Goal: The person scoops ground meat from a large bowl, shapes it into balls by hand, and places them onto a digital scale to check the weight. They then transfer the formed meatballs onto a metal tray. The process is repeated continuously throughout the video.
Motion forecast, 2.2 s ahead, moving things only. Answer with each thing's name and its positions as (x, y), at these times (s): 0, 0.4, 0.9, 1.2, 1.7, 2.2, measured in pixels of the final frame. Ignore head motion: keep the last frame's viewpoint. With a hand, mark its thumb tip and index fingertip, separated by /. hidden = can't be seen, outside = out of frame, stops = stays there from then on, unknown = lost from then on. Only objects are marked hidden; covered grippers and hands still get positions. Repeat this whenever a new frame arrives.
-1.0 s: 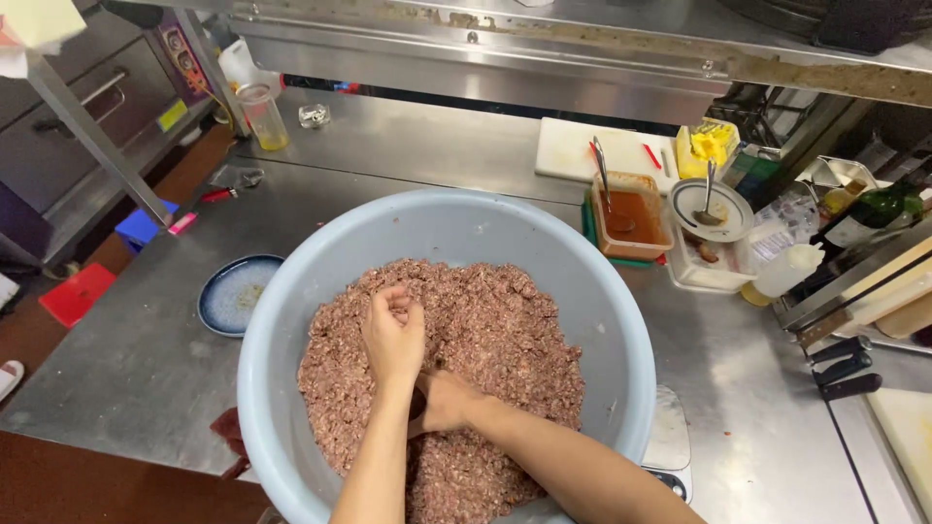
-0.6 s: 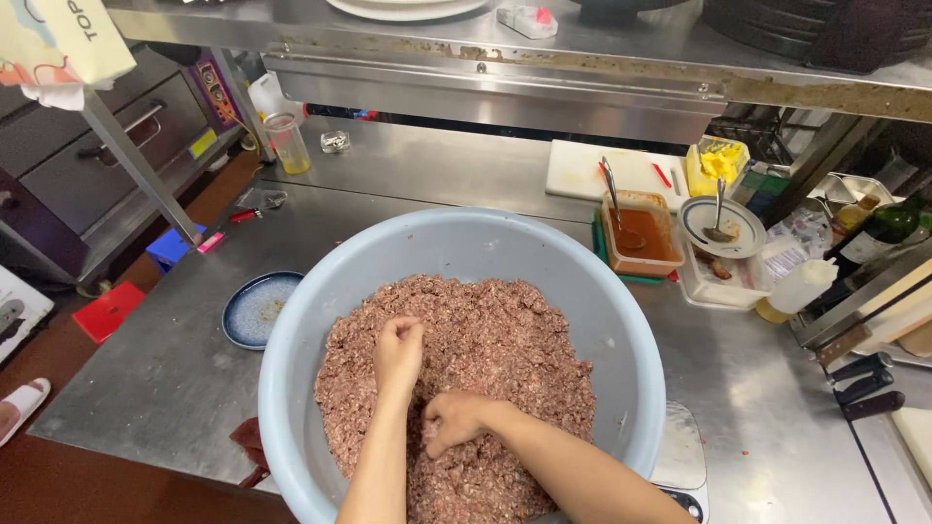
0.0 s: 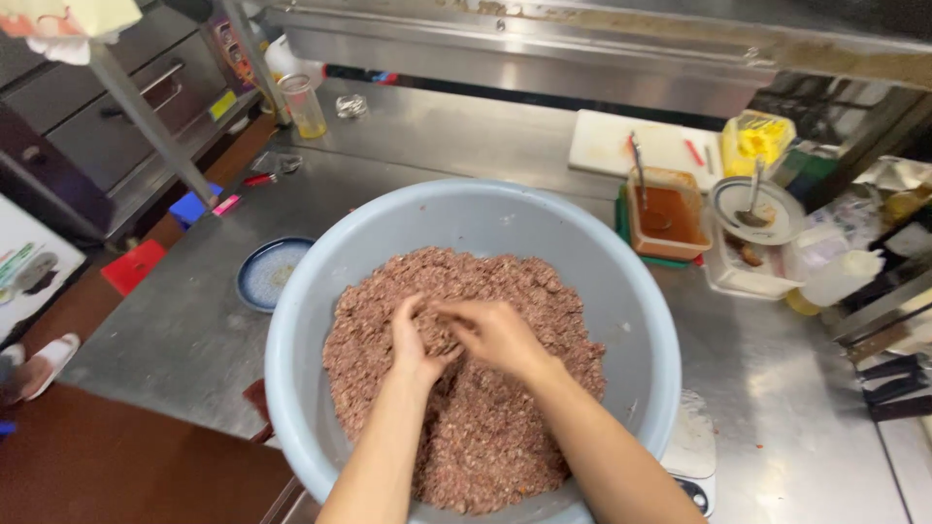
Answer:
handful of ground meat: (435, 332) (432, 324) (442, 324) (427, 307) (449, 317) (442, 321)
left hand: (413, 292)/(432, 302) (424, 289)/(420, 304) (448, 293)/(430, 293) (438, 292)/(413, 282) (419, 289)/(446, 293) (450, 300)/(446, 298)
right hand: (450, 329)/(431, 307) (470, 305)/(465, 288) (459, 318)/(459, 302) (479, 291)/(480, 287) (470, 287)/(466, 298) (482, 282)/(459, 291)

